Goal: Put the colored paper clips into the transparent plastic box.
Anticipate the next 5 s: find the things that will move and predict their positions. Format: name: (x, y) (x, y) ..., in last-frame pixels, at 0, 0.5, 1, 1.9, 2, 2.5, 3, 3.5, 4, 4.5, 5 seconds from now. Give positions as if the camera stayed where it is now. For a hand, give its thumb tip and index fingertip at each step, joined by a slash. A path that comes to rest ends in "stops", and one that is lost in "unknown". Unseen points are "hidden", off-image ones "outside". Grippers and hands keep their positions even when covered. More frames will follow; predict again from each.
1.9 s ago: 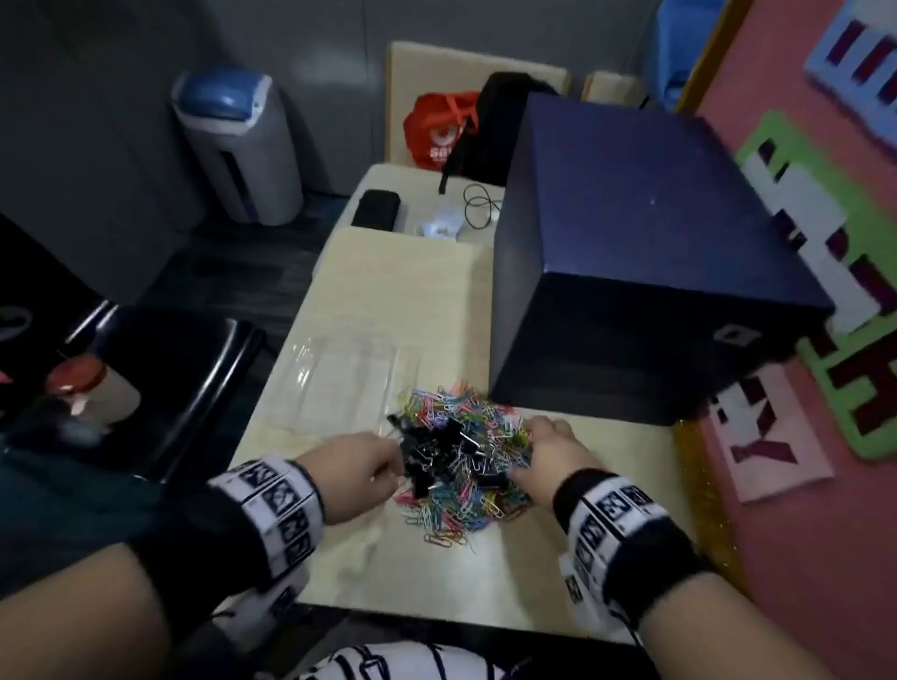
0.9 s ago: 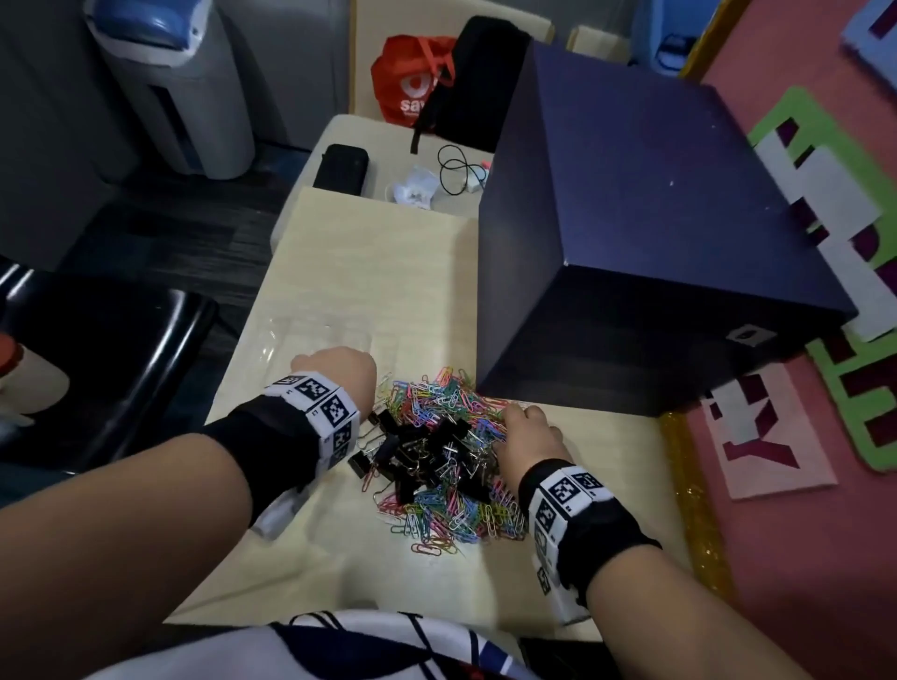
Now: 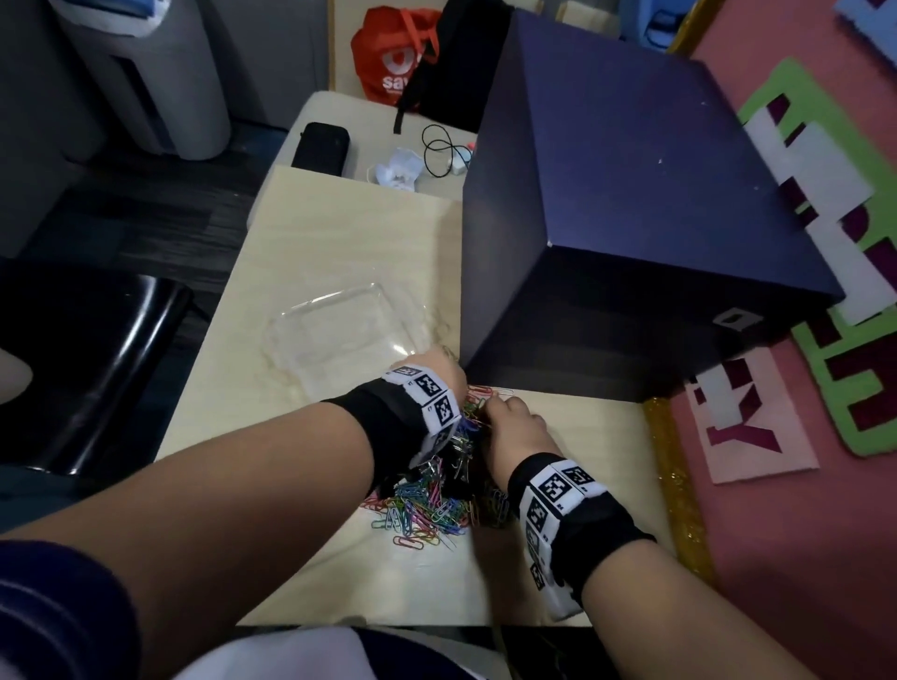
transparent plastic box: (350, 334) (350, 334) (350, 334) (342, 329) (332, 329) (324, 328) (342, 317) (355, 334) (344, 341) (344, 347) (347, 340)
bunch of colored paper clips: hidden (434, 362) (327, 345) (299, 348) (296, 348) (282, 349) (322, 364) (322, 364) (322, 364) hidden hidden
bunch of colored paper clips: hidden (468, 400) (408, 384) (407, 389) (407, 390) (410, 390) (410, 393) (414, 391) (370, 353) (342, 356) (342, 356)
left hand: (442, 394)/(438, 386) (431, 380)/(430, 359) (360, 352)/(359, 338) (291, 335)/(295, 335) (314, 336)/(312, 326) (265, 364)/(256, 370) (346, 346)/(336, 330) (316, 327)/(324, 311) (264, 332)/(280, 322) (313, 376)/(277, 364) (322, 375)/(269, 371)
right hand: (501, 440)/(485, 407) (494, 419)/(487, 394) (448, 390)/(436, 368) (441, 404)/(434, 381) (443, 405)/(435, 384) (445, 403)/(442, 380) (452, 404)/(449, 385) (449, 400)/(449, 381) (381, 357)/(382, 338) (399, 358)/(394, 340) (503, 460)/(514, 424)

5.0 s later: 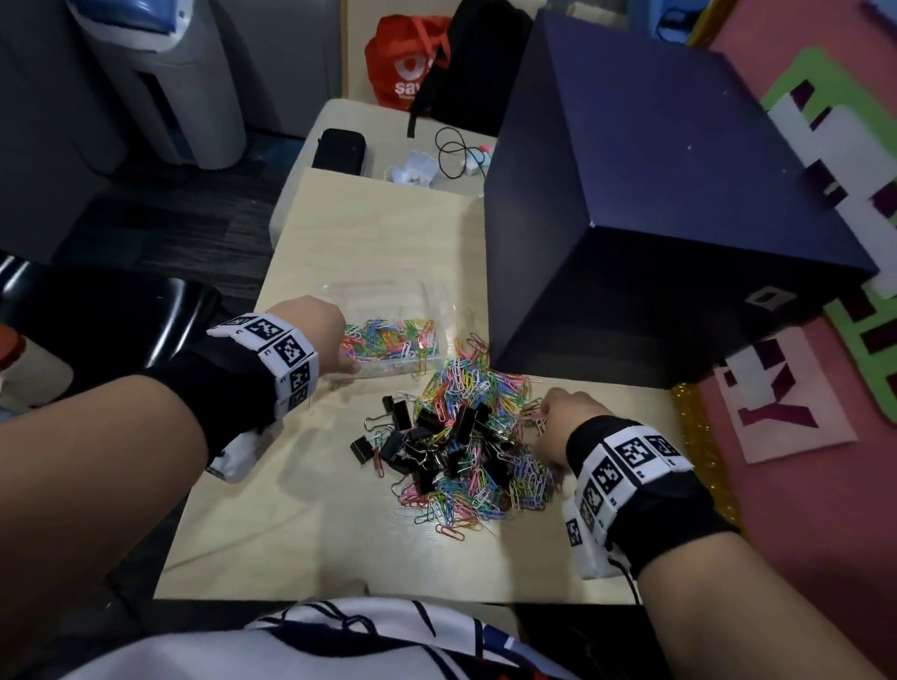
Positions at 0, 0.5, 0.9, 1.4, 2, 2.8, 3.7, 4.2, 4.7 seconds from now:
bunch of colored paper clips: hidden hidden hidden (523, 382) (468, 355) (392, 344) hidden hidden hidden
bunch of colored paper clips: hidden hidden hidden hidden hidden hidden (515, 389) (455, 359) (398, 338)
left hand: (361, 363)/(315, 358) (436, 374)/(457, 354) (435, 388)/(451, 370) (447, 373)/(447, 367) (371, 356)/(375, 352) (340, 367)/(354, 370) (454, 412)/(461, 399) (404, 346)/(400, 331) (360, 361)/(368, 359)
right hand: (538, 443)/(546, 410) (507, 468)/(523, 416) (568, 440)/(549, 413) (524, 388)/(529, 374) (457, 361)/(474, 347) (428, 409)/(443, 371) (520, 382)/(518, 375) (452, 357)/(452, 350) (419, 355)/(408, 343)

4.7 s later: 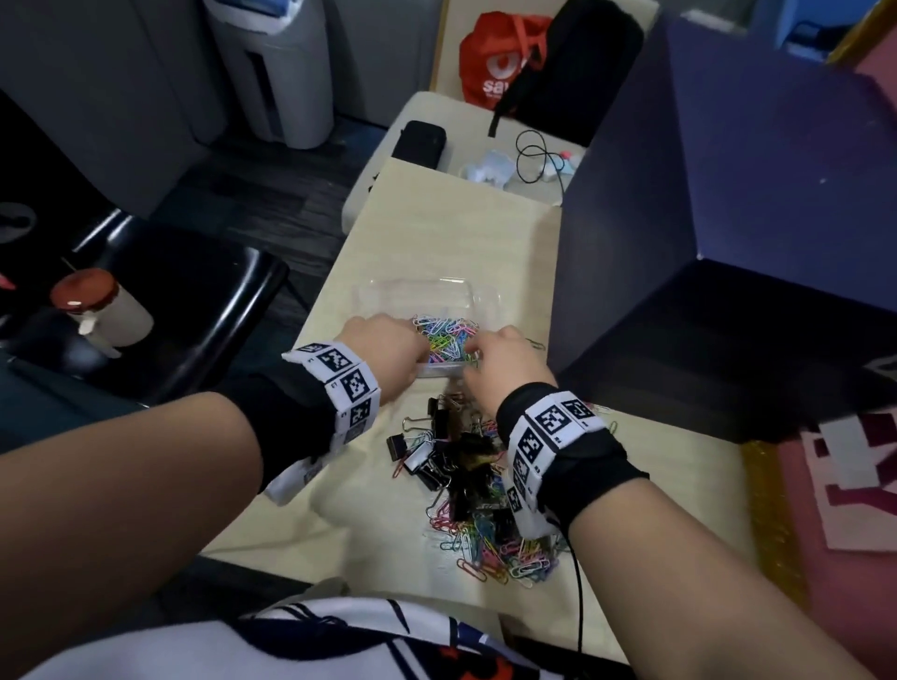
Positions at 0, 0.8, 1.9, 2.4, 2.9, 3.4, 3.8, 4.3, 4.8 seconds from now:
black binder clip: hidden hidden (681, 511) (743, 508) (814, 505) stops
black binder clip: hidden hidden hidden hidden (550, 428) (597, 423) (561, 418) (646, 426) (642, 431)
black binder clip: hidden hidden hidden hidden (597, 478) (632, 466) (608, 465) (668, 461) (681, 468)
left hand: (415, 359)/(422, 357) (514, 434)/(531, 422) (548, 472)/(561, 449) (553, 471)/(552, 434) (568, 449)/(564, 425) (633, 440)/(623, 423) (584, 444)/(588, 420) (655, 461)/(672, 412) (544, 439)/(564, 433)
right hand: (474, 362)/(465, 348) (571, 464)/(581, 447) (603, 477)/(606, 453) (637, 453)/(656, 448) (611, 488)/(620, 489) (640, 476)/(638, 480) (614, 469)/(616, 466) (694, 460)/(708, 449) (587, 495)/(588, 473)

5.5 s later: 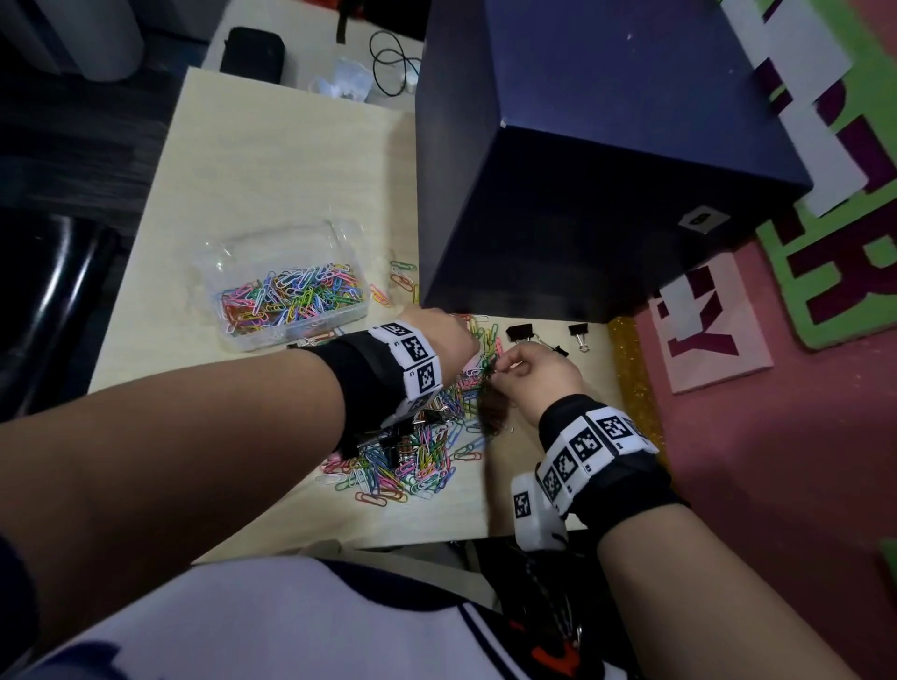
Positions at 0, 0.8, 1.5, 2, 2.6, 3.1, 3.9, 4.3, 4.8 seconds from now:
left hand: (451, 363)/(460, 349) (461, 349)/(455, 345) (424, 362)/(412, 320) (398, 356)/(407, 347) (330, 271)/(329, 254) (272, 327)/(280, 325) (263, 321)/(279, 325) (353, 357)/(364, 341) (360, 377)/(379, 363)
right hand: (495, 373)/(497, 371) (509, 361)/(499, 350) (493, 383)/(531, 365) (443, 373)/(444, 346) (406, 326)/(413, 309) (347, 250)/(347, 244) (416, 368)/(366, 327) (475, 357)/(445, 321) (460, 425)/(497, 423)

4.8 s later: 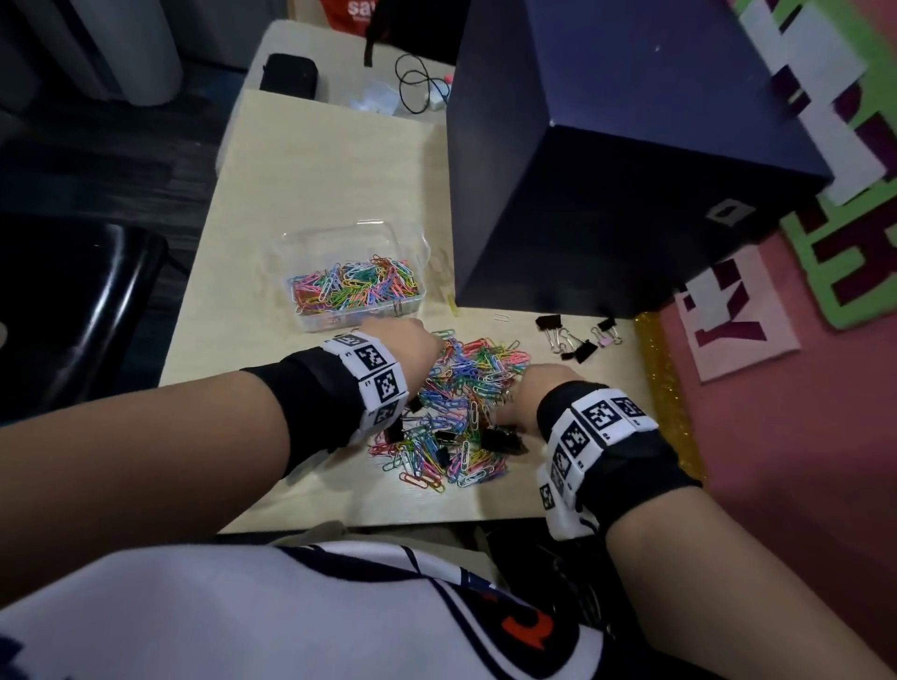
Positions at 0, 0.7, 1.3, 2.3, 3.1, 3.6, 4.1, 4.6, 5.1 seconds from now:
bunch of colored paper clips: hidden hidden hidden hidden (473, 348) (443, 330) (386, 273) (377, 277) hidden
bunch of colored paper clips: hidden hidden hidden hidden hidden hidden (447, 350) (440, 325) (389, 278)
black binder clip: (500, 442) (500, 442) hidden (558, 384) (564, 375) stops
left hand: (405, 364)/(420, 352) (481, 339)/(485, 334) (477, 405)/(498, 360) (461, 358)/(472, 348) (471, 347)/(476, 328) (442, 333)/(448, 313) (388, 277)/(389, 257) (351, 299)/(358, 295) (343, 300)/(356, 285)
right hand: (497, 410)/(533, 408) (568, 329)/(578, 306) (531, 419)/(560, 419) (563, 388)/(577, 368) (540, 391)/(546, 380) (490, 391)/(514, 358) (464, 368)/(451, 348) (451, 330)/(444, 324) (402, 278)/(392, 262)

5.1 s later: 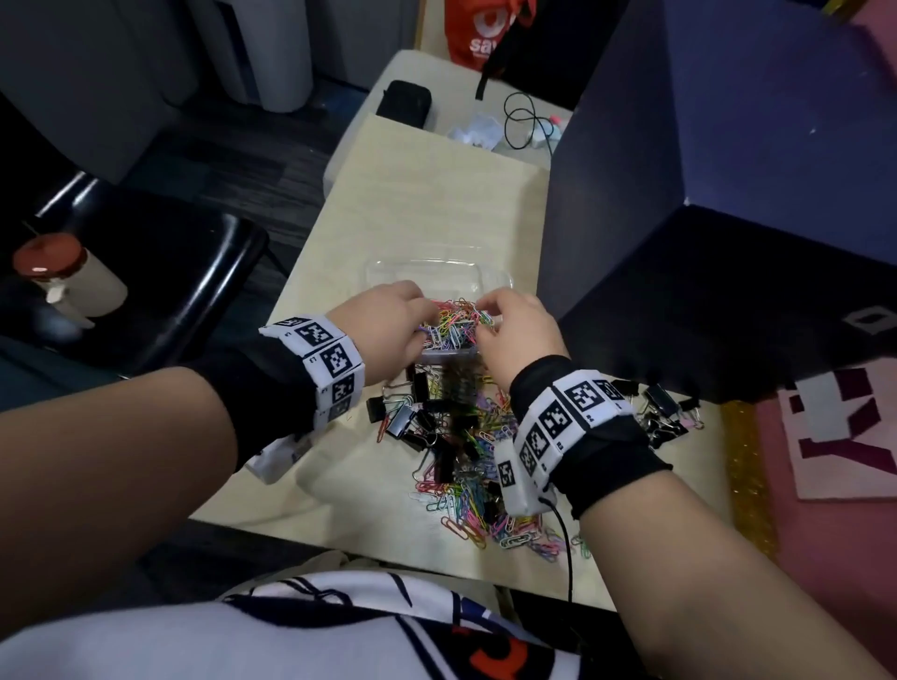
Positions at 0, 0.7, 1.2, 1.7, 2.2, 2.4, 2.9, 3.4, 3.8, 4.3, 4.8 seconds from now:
bunch of colored paper clips: (471, 317) (446, 320) hidden hidden hidden hidden hidden hidden hidden hidden hidden
small black binder clip: hidden hidden hidden hidden hidden hidden hidden (508, 406) (555, 402) (624, 419) (624, 419)
left hand: (423, 330)/(437, 317) (423, 345)/(426, 328) (426, 353)/(421, 318) (447, 377)/(449, 351) (464, 410)/(481, 397) (473, 412)/(485, 398) (482, 412)/(502, 404) (505, 406)/(502, 382) (554, 406)/(555, 375) (475, 462)/(466, 433) (479, 455)/(472, 431)
right hand: (484, 320)/(476, 302) (469, 312)/(459, 303) (474, 328)/(459, 320) (546, 376)/(534, 356) (538, 450)/(536, 440) (482, 493)/(505, 470) (517, 460)/(512, 443) (628, 405)/(627, 394) (564, 396)/(560, 398) (513, 480)/(537, 482) (507, 503)/(512, 497)

